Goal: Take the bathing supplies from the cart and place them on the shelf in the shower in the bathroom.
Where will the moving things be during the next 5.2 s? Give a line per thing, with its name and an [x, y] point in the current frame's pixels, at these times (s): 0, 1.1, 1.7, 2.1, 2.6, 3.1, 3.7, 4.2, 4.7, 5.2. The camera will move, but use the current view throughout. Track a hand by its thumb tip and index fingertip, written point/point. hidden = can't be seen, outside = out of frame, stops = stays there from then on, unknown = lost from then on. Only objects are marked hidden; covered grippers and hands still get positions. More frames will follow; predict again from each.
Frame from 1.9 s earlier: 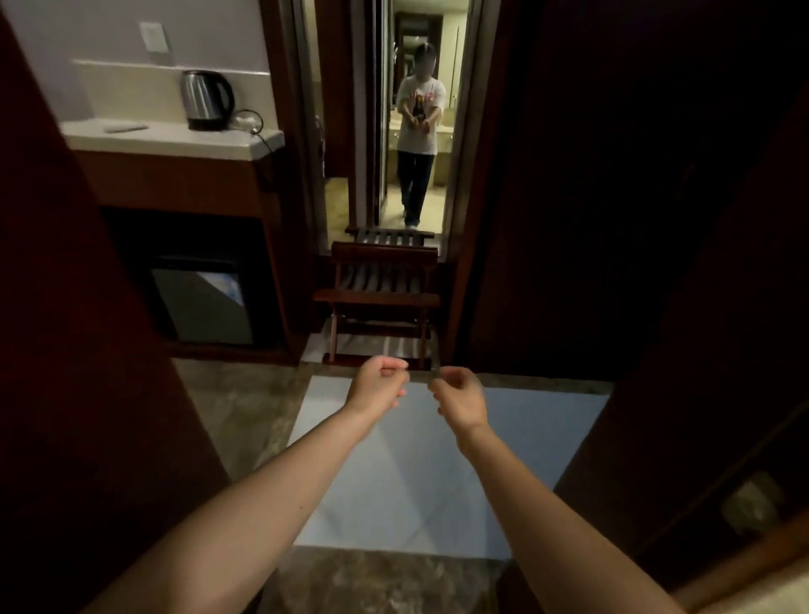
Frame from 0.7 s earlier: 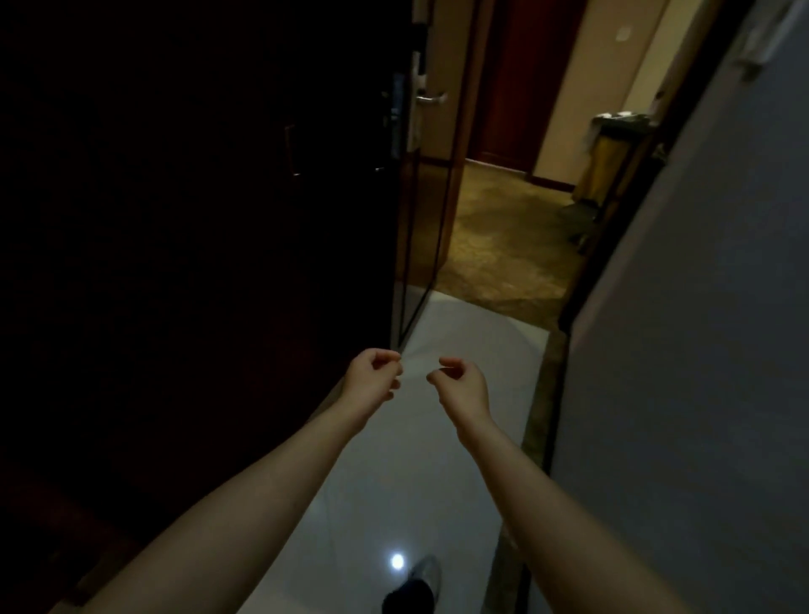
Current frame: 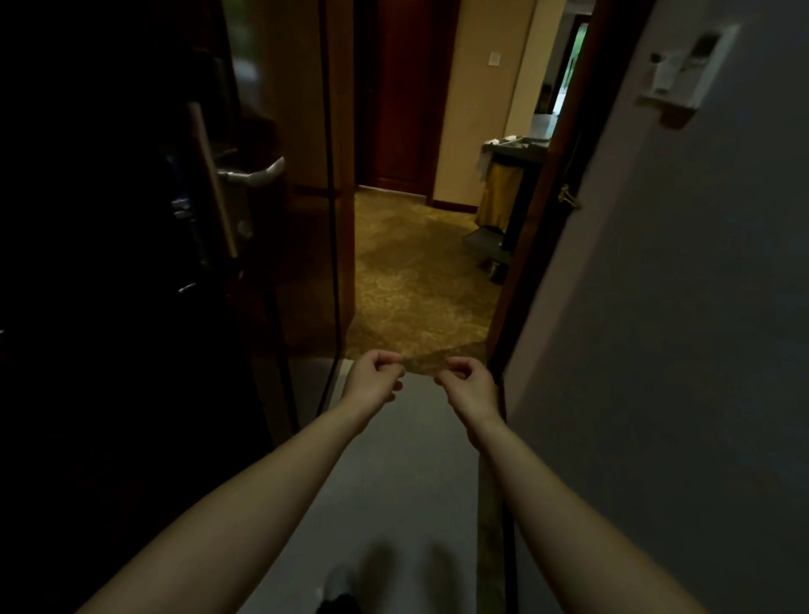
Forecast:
left hand: [401, 364]/[402, 358] [460, 178]/[460, 178] [472, 158]/[474, 156] [486, 149]/[488, 149] [522, 137]/[524, 136] [564, 137]/[567, 137] [604, 135]/[607, 134] [616, 139]/[618, 137] [618, 152]/[619, 148] [616, 153]/[619, 151]
right hand: [437, 373]/[447, 360] [470, 187]/[475, 187] [481, 162]/[487, 162] [495, 151]/[501, 152] [528, 141]/[534, 142] [569, 144]/[575, 144] [609, 138]/[615, 137] [624, 142]/[629, 140] [621, 151]/[623, 150] [620, 152]/[621, 151]

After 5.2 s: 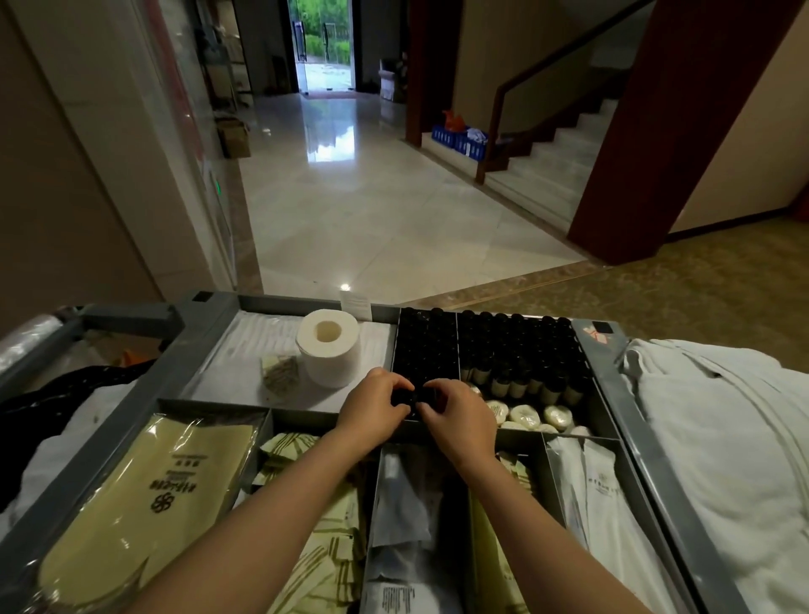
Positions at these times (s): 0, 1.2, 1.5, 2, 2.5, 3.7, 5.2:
small dark bottle with white label: hidden [473, 385] [478, 376] [476, 349] [473, 348] [484, 350] hidden
left hand: [409, 400]/[414, 381] [483, 355]/[490, 364] [502, 371]/[489, 364] [487, 355]/[477, 325] [486, 353]/[475, 326] [496, 356]/[487, 338] unknown
right hand: [420, 397]/[423, 380] [500, 356]/[494, 358] [515, 357]/[508, 338] [500, 373]/[513, 353] [495, 370]/[512, 361] [530, 356]/[528, 357] unknown

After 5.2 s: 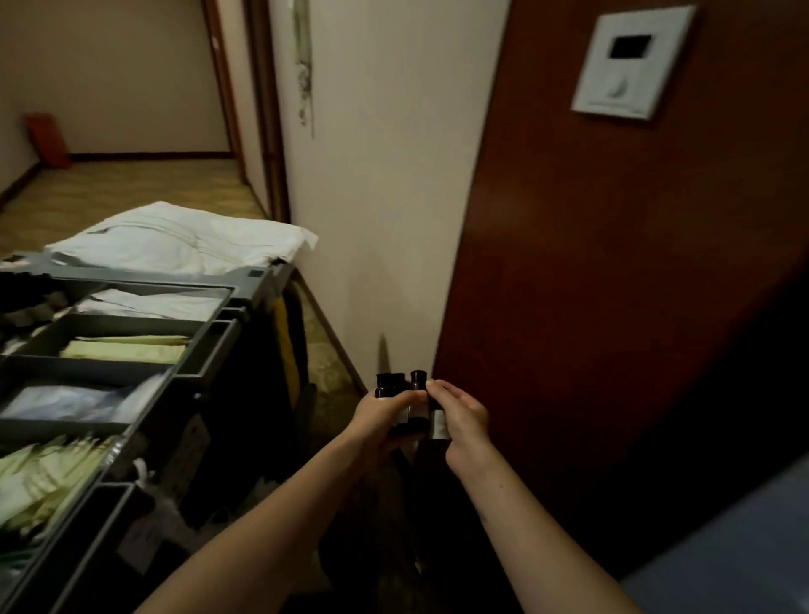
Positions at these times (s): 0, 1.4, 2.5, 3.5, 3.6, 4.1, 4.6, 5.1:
small dark bottle with white label: [384, 394] outside outside outside outside outside outside outside
small dark bottle with white label: [399, 398] outside outside outside outside outside outside outside
small dark bottle with beige label: [418, 399] outside outside outside outside outside outside outside
small dark bottle with beige label: [440, 414] outside outside outside outside outside outside outside
left hand: [429, 394]/[419, 388] outside outside outside outside outside outside outside
right hand: [424, 387]/[429, 387] outside outside outside outside outside outside outside

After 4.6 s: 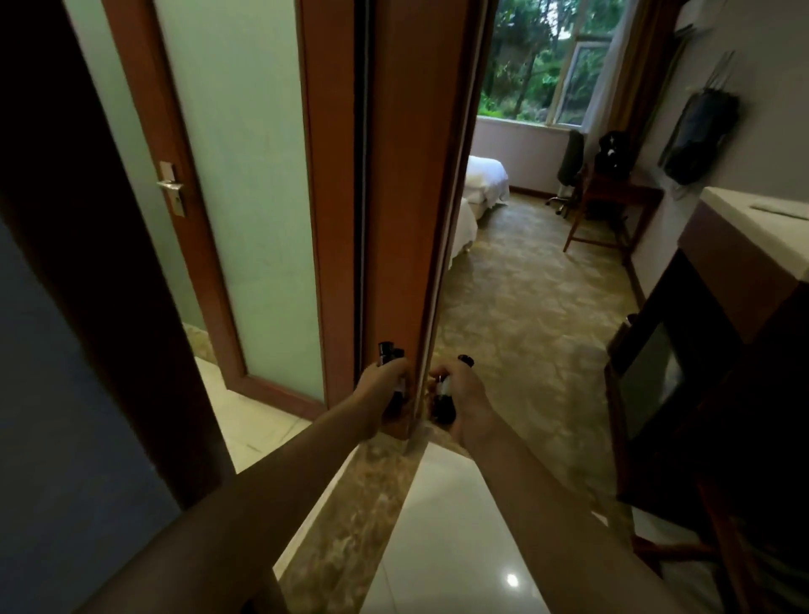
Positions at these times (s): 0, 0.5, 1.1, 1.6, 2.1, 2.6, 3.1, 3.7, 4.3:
small dark bottle with white label: [386, 363] [317, 267] [188, 268] [42, 243] outside outside outside outside outside
small dark bottle with white label: [396, 382] [329, 275] [203, 273] [60, 249] outside outside outside outside outside
small dark bottle with beige label: [440, 394] [364, 273] [238, 259] [99, 231] outside outside outside outside outside
small dark bottle with beige label: [454, 389] [369, 273] [242, 254] [103, 226] outside outside outside outside outside
left hand: [410, 370]/[412, 375] [338, 270]/[336, 265] [208, 264]/[207, 265] [70, 241]/[64, 241] outside outside outside outside outside
right hand: [427, 375]/[432, 379] [352, 266]/[354, 265] [225, 254]/[227, 253] [86, 229]/[84, 229] outside outside outside outside outside

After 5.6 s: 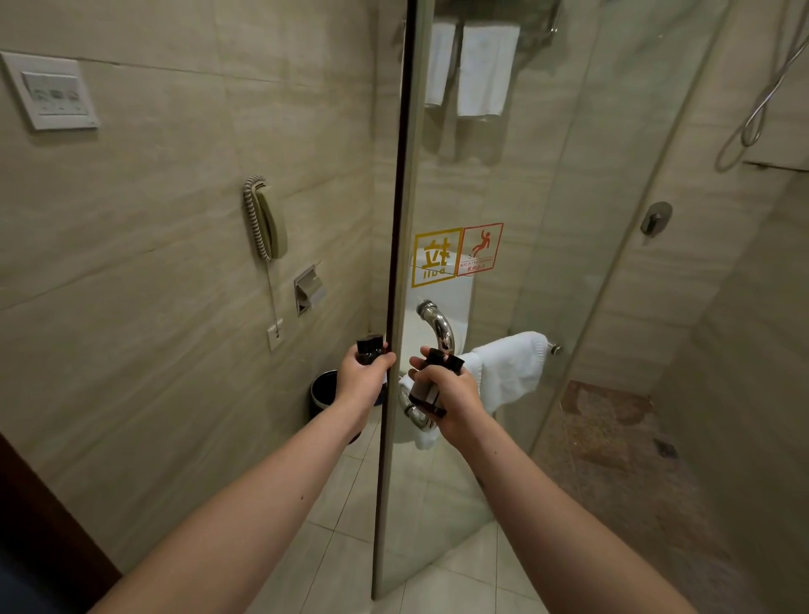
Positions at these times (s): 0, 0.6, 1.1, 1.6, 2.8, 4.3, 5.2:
small dark bottle with white label: [365, 356] [516, 352] [705, 318] [746, 241] [793, 161] [782, 150] [778, 146]
small dark bottle with white label: [378, 353] [535, 356] [721, 324] [761, 246] [804, 163] [793, 152] [795, 156]
small dark bottle with beige label: [426, 379] [583, 367] [780, 337] [799, 255] outside [803, 153] [806, 155]
small dark bottle with beige label: [445, 384] [606, 377] [808, 345] outside outside outside outside
left hand: [391, 351]/[385, 345] [555, 347]/[549, 333] [750, 314]/[737, 312] [782, 237]/[776, 233] outside [802, 150]/[799, 148] [798, 138]/[794, 137]
right hand: [419, 382]/[417, 353] [576, 371]/[570, 339] [771, 339]/[762, 311] [793, 257]/[787, 236] outside [802, 154]/[806, 146] [808, 157]/outside

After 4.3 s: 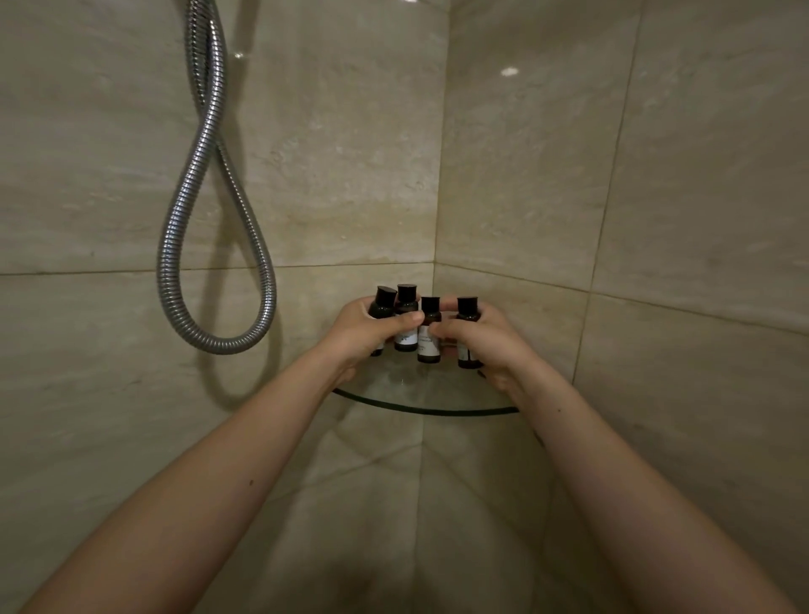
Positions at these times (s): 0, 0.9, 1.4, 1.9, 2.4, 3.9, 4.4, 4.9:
small dark bottle with white label: [380, 318] [364, 310] [353, 313] [369, 319] [382, 319] [391, 332] [392, 333] [392, 340]
small dark bottle with white label: [406, 319] [415, 333] stops
small dark bottle with beige label: [469, 333] [477, 333] [497, 335] [485, 334] [475, 335] [462, 334] [463, 336] [467, 341]
left hand: [423, 318]/[414, 305] [399, 287]/[391, 279] [386, 290]/[378, 295] [384, 296]/[386, 309] [389, 300]/[386, 296] [404, 317]/[405, 303] [386, 295]/[393, 299] [360, 313]/[360, 297]
right hand: [429, 329]/[428, 307] [445, 335]/[440, 304] [467, 310]/[463, 303] [491, 310]/[465, 314] [466, 315]/[463, 306] [458, 314]/[443, 307] [477, 307]/[451, 313] [503, 325]/[495, 306]

